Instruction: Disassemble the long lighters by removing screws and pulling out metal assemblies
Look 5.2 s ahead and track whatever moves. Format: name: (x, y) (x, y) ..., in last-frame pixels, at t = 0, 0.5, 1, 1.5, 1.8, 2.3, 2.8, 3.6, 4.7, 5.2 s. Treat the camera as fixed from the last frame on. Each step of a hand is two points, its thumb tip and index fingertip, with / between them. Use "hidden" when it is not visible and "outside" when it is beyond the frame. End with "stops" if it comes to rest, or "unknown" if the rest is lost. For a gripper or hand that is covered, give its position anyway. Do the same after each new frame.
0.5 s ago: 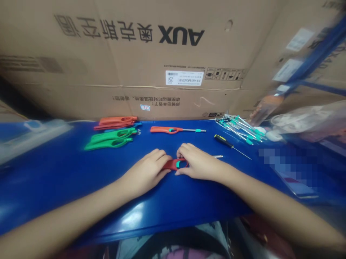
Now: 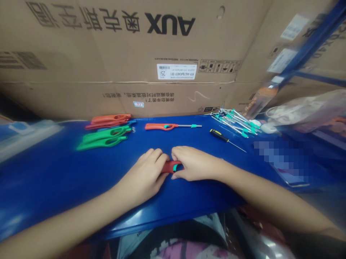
red lighter casing half: (169, 167) (169, 162) (168, 155) (166, 149) (164, 143) (159, 147) (158, 144) (146, 140) (160, 150) (164, 159)
metal lighter assembly with teal trigger: (178, 168) (179, 163) (178, 154) (176, 148) (175, 147) (175, 151) (178, 141) (168, 148) (174, 159) (225, 115)
left hand: (166, 170)/(168, 166) (170, 168)/(172, 161) (169, 161)/(169, 156) (165, 153)/(166, 151) (161, 148)/(161, 146) (169, 164)/(163, 155) (165, 156)/(162, 152) (166, 150)/(162, 147) (161, 160)/(160, 163) (161, 166)/(165, 160)
right hand: (173, 179)/(177, 165) (176, 170)/(179, 161) (175, 165)/(180, 147) (173, 153)/(176, 146) (174, 150)/(179, 155) (177, 149)/(179, 155) (180, 139)/(183, 146) (172, 151)/(171, 150) (165, 167)/(173, 163) (223, 118)/(228, 117)

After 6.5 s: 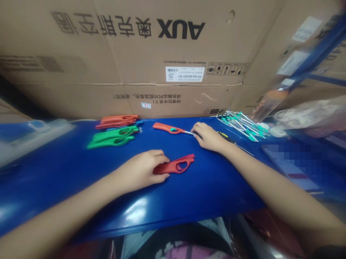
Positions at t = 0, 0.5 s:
orange long lighter: (176, 130) (184, 143)
right hand: (195, 136)/(191, 135) (198, 153)/(193, 145)

